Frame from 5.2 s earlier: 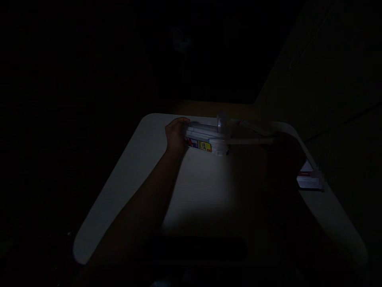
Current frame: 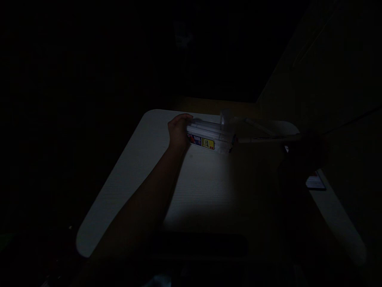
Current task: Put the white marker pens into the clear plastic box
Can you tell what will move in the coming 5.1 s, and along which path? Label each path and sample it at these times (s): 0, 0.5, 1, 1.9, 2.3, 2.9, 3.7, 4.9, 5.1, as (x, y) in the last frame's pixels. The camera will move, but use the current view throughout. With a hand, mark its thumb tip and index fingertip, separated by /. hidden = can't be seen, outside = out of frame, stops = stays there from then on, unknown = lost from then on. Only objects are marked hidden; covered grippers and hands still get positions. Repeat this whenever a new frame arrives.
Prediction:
white marker pen: hidden hidden hidden (220, 138) (211, 135) hidden hidden hidden hidden
white marker pen: (261, 128) (261, 128) (261, 128) (261, 128) (261, 128) (261, 128) (261, 128) (269, 132) (268, 137)

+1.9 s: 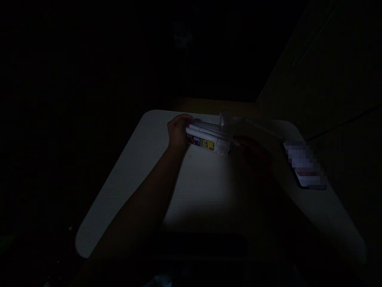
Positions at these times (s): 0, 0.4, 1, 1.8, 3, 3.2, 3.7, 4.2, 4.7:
white marker pen: (220, 138) (210, 135) hidden hidden hidden hidden hidden hidden hidden
white marker pen: (263, 128) (263, 128) (263, 128) (261, 127) (268, 131) (267, 136) (256, 133) (237, 132) (232, 132)
right hand: (243, 146)/(235, 139) (243, 148)/(236, 137) (242, 148)/(235, 141) (262, 142)/(266, 134) (281, 132)/(291, 124) (296, 130)/(301, 126) (278, 132)/(286, 123) (265, 136)/(264, 130) (256, 140)/(257, 134)

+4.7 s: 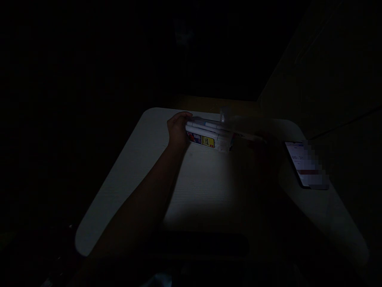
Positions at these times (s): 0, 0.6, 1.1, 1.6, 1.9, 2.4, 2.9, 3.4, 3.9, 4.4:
clear plastic marker box: (209, 134) (209, 134) (209, 134) (209, 134) (208, 133) (209, 132) (214, 118) (219, 122) (221, 121) (222, 118)
white marker pen: (233, 131) (225, 128) (214, 126) (210, 124) hidden hidden hidden hidden hidden hidden
left hand: (186, 115)/(191, 117) (186, 116)/(191, 117) (186, 117)/(191, 117) (186, 117)/(191, 117) (185, 117)/(190, 117) (185, 118)/(190, 115) (189, 112)/(194, 117) (224, 149)/(215, 132) stops
right hand: (257, 138)/(258, 133) (255, 140)/(255, 131) (240, 149)/(239, 132) (235, 151)/(236, 131) (230, 152)/(234, 128) (220, 152)/(239, 125) (224, 122)/(241, 98) (219, 127)/(225, 96) (245, 85)/(240, 87) (238, 89)/(233, 84)

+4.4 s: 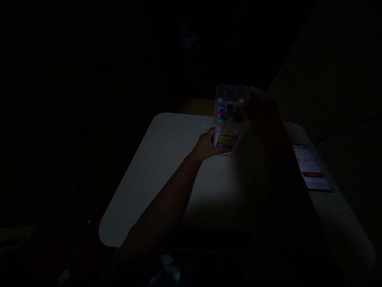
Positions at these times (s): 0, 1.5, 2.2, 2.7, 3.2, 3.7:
right hand: (243, 98)/(239, 93) (246, 132)/(238, 98) (236, 127)/(230, 96) (237, 128)/(228, 99) (236, 128)/(227, 100) (232, 131)/(226, 100)

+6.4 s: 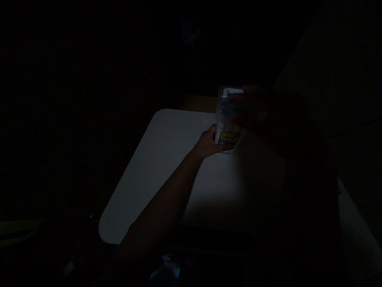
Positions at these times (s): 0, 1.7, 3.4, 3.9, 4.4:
right hand: (234, 116)/(231, 95) (233, 114)/(231, 96) (246, 109)/(240, 95) (246, 140)/(248, 132) (243, 143)/(248, 135)

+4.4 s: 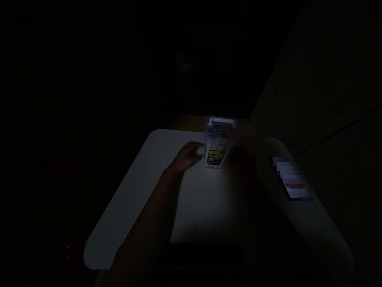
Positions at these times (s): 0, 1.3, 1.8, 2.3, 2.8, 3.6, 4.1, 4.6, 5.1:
right hand: (230, 158)/(234, 151) (232, 156)/(236, 149) (231, 156)/(235, 148) (232, 157)/(236, 150) (238, 150)/(241, 136) (225, 148)/(220, 134) (221, 149)/(218, 145) (225, 135)/(226, 120) (226, 123)/(227, 118)

